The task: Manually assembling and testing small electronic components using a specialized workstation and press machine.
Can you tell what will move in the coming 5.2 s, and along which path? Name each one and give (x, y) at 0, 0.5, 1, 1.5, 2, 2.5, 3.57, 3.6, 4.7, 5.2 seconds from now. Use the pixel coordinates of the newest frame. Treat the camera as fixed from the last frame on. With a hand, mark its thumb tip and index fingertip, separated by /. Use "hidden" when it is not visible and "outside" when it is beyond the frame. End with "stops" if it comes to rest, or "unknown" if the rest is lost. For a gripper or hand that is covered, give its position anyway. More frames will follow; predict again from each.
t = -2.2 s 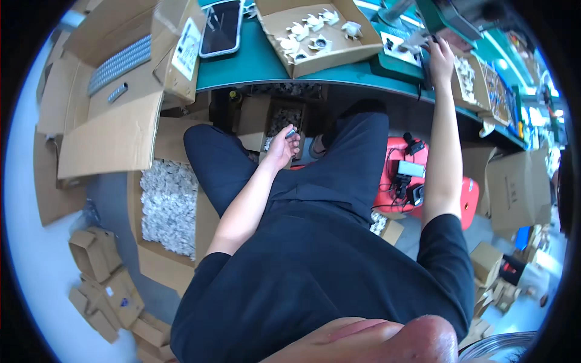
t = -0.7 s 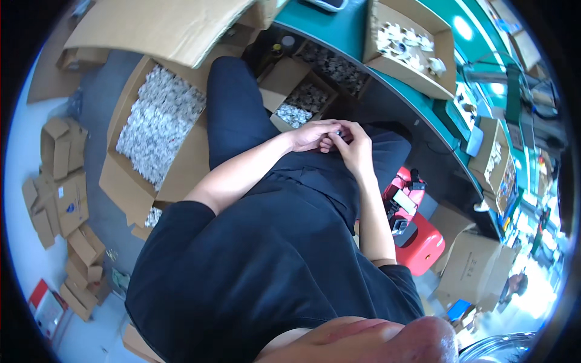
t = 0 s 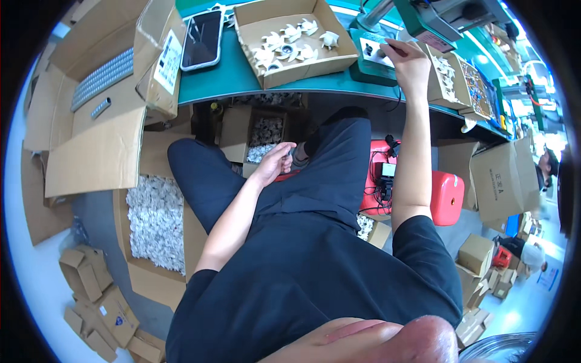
short stack of metal rings: (290, 152) (286, 151) (280, 149) hidden hidden hidden hidden hidden (279, 146) (286, 152)
white plastic impeller: hidden hidden hidden hidden (449, 67) (401, 45) (400, 45) (400, 45) hidden hidden
left hand: (288, 145)/(296, 144) (282, 145)/(290, 145) (279, 142)/(285, 144) (281, 141)/(287, 143) (282, 140)/(289, 143) (284, 142)/(290, 145) (283, 141)/(289, 144) (282, 141)/(288, 145) (274, 136)/(287, 147) (283, 139)/(289, 162)
right hand: (386, 45)/(389, 40) (440, 51)/(442, 48) (433, 60)/(435, 61) (433, 65)/(441, 70) (446, 65)/(450, 68) (411, 43)/(410, 36) (411, 47)/(407, 46) (407, 48)/(404, 47) (307, 74)/(310, 61) (292, 149)/(292, 142)

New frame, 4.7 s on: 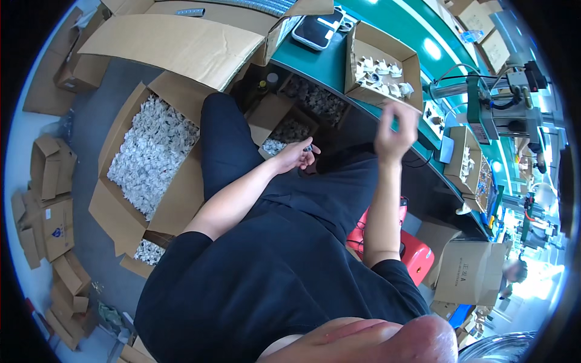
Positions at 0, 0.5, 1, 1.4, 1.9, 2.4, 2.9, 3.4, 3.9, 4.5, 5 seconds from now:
short stack of metal rings: (308, 149) (314, 156) (311, 163) (308, 161) (306, 158) (308, 156) (306, 151) (306, 148) (308, 148) stops
metal ring: hidden (323, 153) (437, 120) (436, 117) (438, 120) (438, 120) (438, 120) (438, 120) (438, 120) (438, 120) hidden
white plastic impeller: hidden hidden hidden hidden hidden (464, 163) (443, 126) (446, 122) (443, 123) (437, 123) (437, 123)
left hand: (309, 138)/(314, 153) (315, 144)/(310, 167) (315, 152)/(305, 170) (313, 151)/(303, 168) (311, 146)/(303, 163) (311, 144)/(305, 163) (308, 140)/(303, 158) (309, 137)/(303, 154) unknown
right hand: (380, 105)/(388, 98) (324, 156)/(326, 151) (439, 119)/(440, 120) (443, 119)/(443, 120) (456, 159)/(455, 160) (463, 162)/(462, 165) (444, 124)/(445, 122) (444, 126)/(450, 123) (441, 128)/(447, 121) (447, 133)/(451, 128) (444, 133)/(445, 129)

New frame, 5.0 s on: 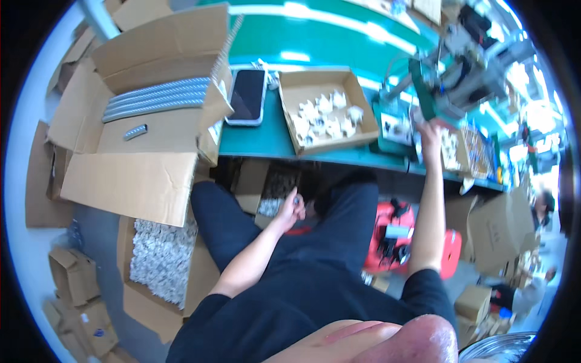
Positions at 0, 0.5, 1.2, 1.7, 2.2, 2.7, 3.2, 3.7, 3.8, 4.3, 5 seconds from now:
short stack of metal rings: (297, 200) (299, 200) (306, 217) (393, 154) (408, 126) (403, 127) (403, 127) (403, 127) (403, 127) (403, 127) hidden
white plastic impeller: (405, 126) (388, 131) hidden hidden hidden hidden hidden hidden hidden hidden hidden
white plastic impeller: hidden hidden hidden hidden hidden (444, 137) (438, 127) (408, 126) stops
left hand: (295, 188)/(298, 205) (297, 188)/(303, 200) (302, 205)/(315, 206) (297, 200)/(318, 206) (302, 199)/(319, 206) (298, 205)/(301, 209) (301, 207)/(304, 210) (305, 206)/(306, 209) (305, 206)/(308, 208) (309, 206)/(310, 208) (303, 200)/(305, 202)
right hand: (418, 129)/(418, 124) (386, 134)/(396, 123) (307, 223)/(306, 214) (382, 154)/(390, 147) (398, 122)/(404, 117) (440, 142)/(441, 140) (442, 125)/(443, 119) (412, 118)/(406, 117) (412, 115)/(408, 119) (408, 115)/(413, 123) (424, 111)/(418, 112)

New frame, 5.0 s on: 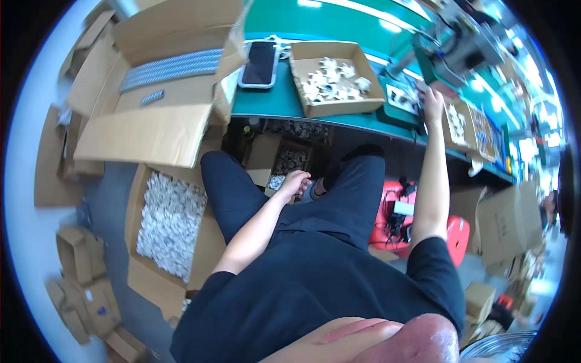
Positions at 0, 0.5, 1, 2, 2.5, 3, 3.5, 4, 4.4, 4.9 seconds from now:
longer stack of metal rings: (153, 96) (153, 96) (153, 96) (155, 94) (159, 69) (283, 131) (320, 175) (302, 198) (300, 197) (297, 192)
metal ring: hidden hidden hidden hidden hidden hidden (324, 172) (405, 95) (399, 91) (402, 97)
left hand: (308, 173)/(310, 175) (309, 185)/(316, 180) (146, 103)/(148, 90) (158, 102)/(151, 98) (162, 71)/(162, 75) (246, 126)/(290, 139) (310, 170)/(320, 172) (302, 187)/(311, 200) (302, 187)/(308, 200) (298, 182)/(304, 193)
right hand: (425, 87)/(420, 89) (412, 97)/(419, 89) (351, 128)/(350, 122) (331, 174)/(328, 172) (332, 177)/(331, 174) (327, 164)/(321, 149) (323, 177)/(325, 161) (400, 93)/(405, 93) (407, 90)/(408, 92) (442, 114)/(450, 117)

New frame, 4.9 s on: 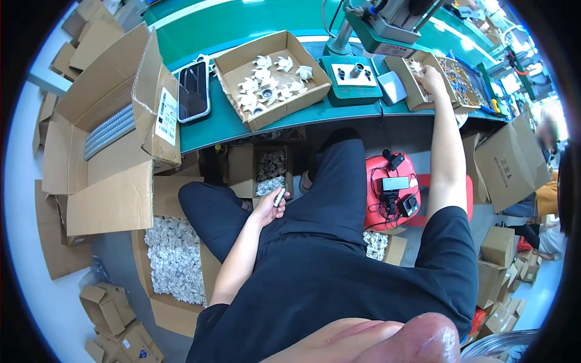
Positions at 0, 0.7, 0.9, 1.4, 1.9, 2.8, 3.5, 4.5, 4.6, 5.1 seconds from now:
metal ring: hidden hidden hidden hidden hidden hidden hidden (296, 172) (342, 103) (353, 67)
white plastic impeller: hidden (418, 67) (396, 60) (366, 67) (367, 66) (366, 67) (365, 69) hidden hidden hidden
right hand: (412, 73)/(423, 74) (422, 55)/(417, 53) (400, 51)/(393, 49) (369, 56)/(362, 60) (365, 58)/(363, 60) (368, 60)/(365, 62) (378, 58)/(371, 58) (301, 179)/(295, 166) (337, 114)/(339, 101) (362, 67)/(368, 60)

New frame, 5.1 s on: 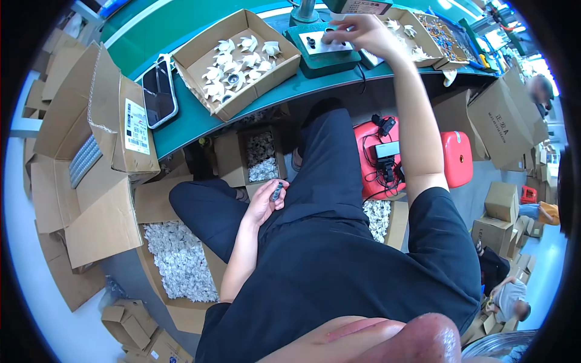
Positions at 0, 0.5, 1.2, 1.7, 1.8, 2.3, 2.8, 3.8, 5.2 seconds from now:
longer stack of metal rings: (277, 191) (279, 184) (276, 183) (275, 183) (275, 183) (277, 181) (273, 178) (277, 173) (278, 182)
metal ring: hidden hidden hidden hidden hidden hidden hidden (279, 161) (342, 32)
white plastic impeller: hidden hidden (406, 24) (348, 31) (344, 32) (343, 33) (346, 33) hidden hidden
left hand: (275, 180)/(287, 184) (279, 173)/(287, 179) (274, 171)/(284, 177) (273, 171)/(283, 177) (273, 171)/(283, 177) (275, 170)/(284, 176) (271, 168)/(281, 173) (271, 161)/(291, 162) (277, 174)/(288, 176)
right hand: (339, 32)/(346, 25) (401, 39)/(409, 40) (408, 16)/(401, 16) (341, 15)/(343, 24) (334, 16)/(345, 28) (332, 18)/(348, 33) (359, 16)/(357, 20) (284, 161)/(277, 152) (379, 22)/(385, 18)

